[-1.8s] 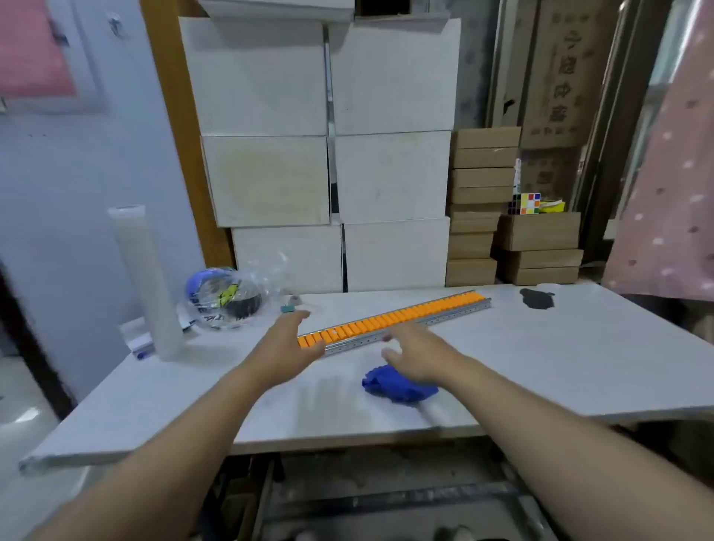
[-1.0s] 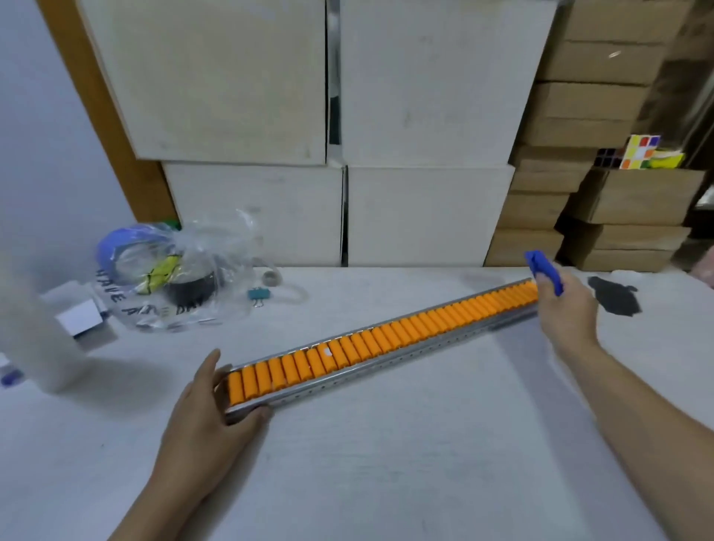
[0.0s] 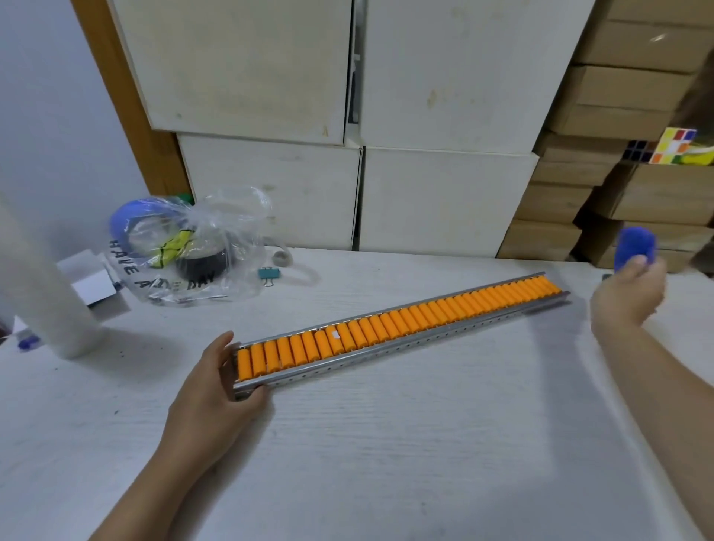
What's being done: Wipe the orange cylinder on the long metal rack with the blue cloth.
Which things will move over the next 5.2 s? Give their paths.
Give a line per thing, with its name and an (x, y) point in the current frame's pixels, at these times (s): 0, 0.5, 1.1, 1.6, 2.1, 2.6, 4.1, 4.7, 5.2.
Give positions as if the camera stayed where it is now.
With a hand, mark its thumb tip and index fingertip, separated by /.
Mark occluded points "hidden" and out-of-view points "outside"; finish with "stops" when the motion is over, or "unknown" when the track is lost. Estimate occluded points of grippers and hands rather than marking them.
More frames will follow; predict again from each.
blue cloth: (635, 248) (506, 282) (361, 320) (171, 389) (329, 310) (295, 381) (407, 343) (426, 340) (430, 405)
left hand: (268, 391)/(235, 331) (266, 391)/(233, 328) (243, 363)/(221, 324) (99, 373)/(133, 347) (95, 372)/(147, 339) (293, 367)/(290, 337) (263, 391)/(233, 338) (263, 385)/(224, 324) (260, 385)/(221, 324)
right hand: (643, 259)/(625, 261) (508, 283)/(507, 294) (355, 325)/(357, 327) (172, 382)/(178, 398) (359, 292)/(335, 281) (326, 352)/(295, 345) (431, 325)/(417, 314) (448, 349)/(425, 333) (321, 356)/(333, 310)

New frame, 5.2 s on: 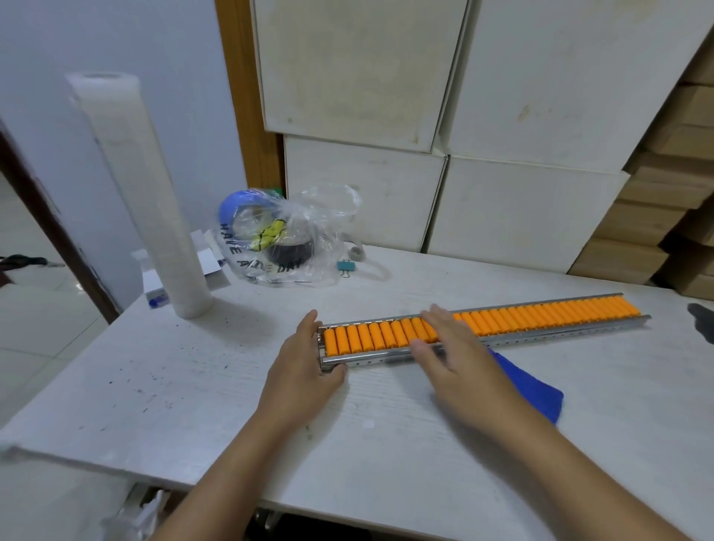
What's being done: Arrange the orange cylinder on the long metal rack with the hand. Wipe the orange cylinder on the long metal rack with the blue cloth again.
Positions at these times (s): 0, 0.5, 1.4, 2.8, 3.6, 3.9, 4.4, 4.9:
blue cloth: (527, 388) (527, 388) (527, 388) (527, 388) (527, 388) (527, 388) (507, 401) (635, 301)
right hand: (411, 341)/(418, 303) (317, 351)/(346, 310) (403, 337)/(425, 303) (523, 308)/(535, 283) (556, 315)/(568, 295) (532, 318)/(545, 293) (496, 429)/(489, 363) (647, 305)/(621, 312)

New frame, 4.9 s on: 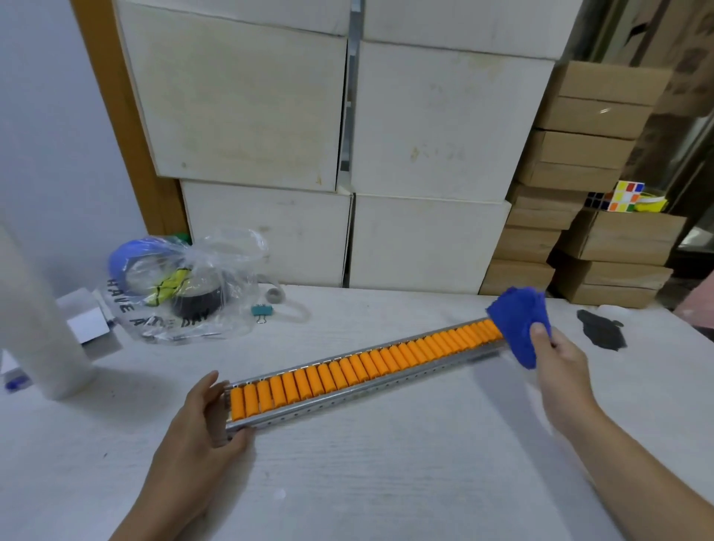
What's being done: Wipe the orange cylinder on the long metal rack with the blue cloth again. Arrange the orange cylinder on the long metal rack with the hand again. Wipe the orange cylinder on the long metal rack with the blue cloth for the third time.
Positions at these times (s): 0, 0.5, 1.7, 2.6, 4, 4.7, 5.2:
blue cloth: (521, 321) (492, 315) (383, 512) stops
left hand: (249, 435)/(220, 371) (246, 434)/(218, 371) (251, 428)/(199, 362) (252, 429)/(193, 363) (256, 433)/(206, 366) (250, 427)/(209, 368) (249, 427)/(213, 368)
right hand: (533, 323)/(515, 331) (499, 323)/(498, 328) outside/(388, 440) (236, 427)/(244, 376) (228, 445)/(234, 386) (424, 347)/(439, 313) (392, 533)/(374, 466)

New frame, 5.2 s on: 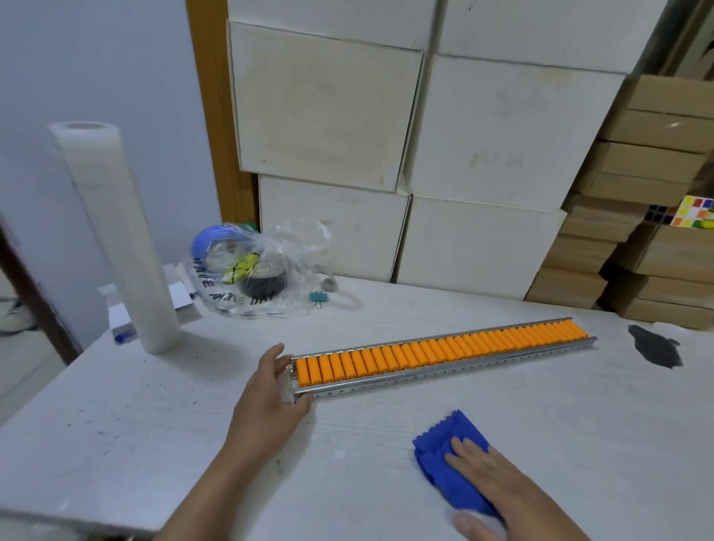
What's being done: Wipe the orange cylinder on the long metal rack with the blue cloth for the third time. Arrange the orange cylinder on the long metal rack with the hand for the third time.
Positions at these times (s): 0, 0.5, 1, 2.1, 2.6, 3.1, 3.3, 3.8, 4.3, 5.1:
blue cloth: (457, 463) (355, 338) (323, 358) (605, 310) (293, 367) (376, 352) (434, 341) (586, 311) (478, 417) (462, 450)
left hand: (313, 395)/(283, 341) (312, 399)/(285, 343) (311, 398)/(279, 344) (313, 402)/(287, 349) (309, 410)/(286, 350) (311, 397)/(279, 341) stops
right hand: (445, 498)/(428, 440) (360, 347)/(347, 326) (332, 369)/(324, 344) (624, 321)/(610, 340) (321, 378)/(303, 355) (385, 373)/(374, 346) (440, 359)/(433, 334) (606, 328)/(602, 335) (493, 427)/(474, 397) (463, 501)/(457, 450)

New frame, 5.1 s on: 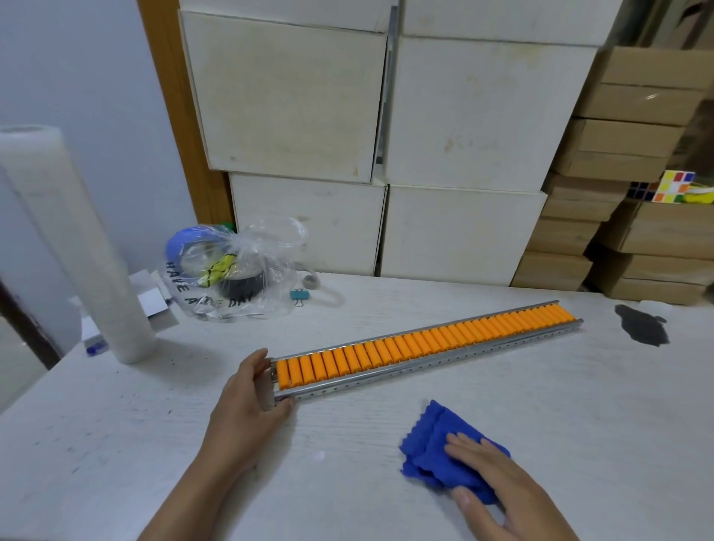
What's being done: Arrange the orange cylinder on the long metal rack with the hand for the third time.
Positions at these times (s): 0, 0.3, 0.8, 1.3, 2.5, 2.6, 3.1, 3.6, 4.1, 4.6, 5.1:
left hand: (292, 402)/(265, 347) (290, 402)/(267, 349) (295, 401)/(269, 348) (295, 402)/(267, 346) (296, 400)/(260, 344) (294, 401)/(260, 343) (296, 401)/(262, 343) (299, 401)/(250, 337) (295, 403)/(256, 341) (296, 405)/(268, 346) (295, 406)/(269, 350)
right hand: (442, 497)/(435, 445) (431, 452)/(409, 429) (425, 457)/(411, 421) (303, 417)/(299, 370) (406, 365)/(402, 330) (424, 357)/(420, 327) (541, 316)/(544, 324) (281, 406)/(275, 357) (293, 403)/(277, 367) (348, 388)/(339, 353) (415, 369)/(406, 333)

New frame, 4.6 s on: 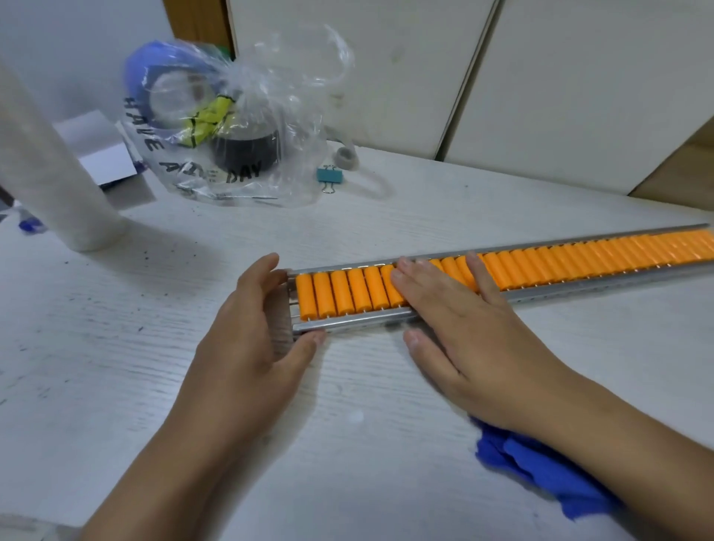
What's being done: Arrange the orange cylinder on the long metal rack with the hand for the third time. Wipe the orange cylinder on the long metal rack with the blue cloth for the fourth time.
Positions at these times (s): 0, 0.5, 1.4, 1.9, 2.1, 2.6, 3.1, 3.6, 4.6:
blue cloth: (543, 463) (543, 463) (543, 463) (543, 463) (543, 463) (608, 402) outside (566, 245) (473, 433)
left hand: (323, 339)/(283, 251) (321, 341)/(284, 256) (326, 349)/(303, 257) (301, 330)/(273, 258) (331, 346)/(291, 258) (314, 338)/(315, 270) (319, 338)/(313, 265) (316, 336)/(286, 257) (320, 331)/(268, 236)
right hand: (406, 329)/(391, 270) (505, 308)/(493, 251) (626, 271)/(608, 233) (713, 249)/(697, 227) outside (606, 458)/(571, 397) outside (568, 265)/(572, 237) (502, 530)/(446, 397)

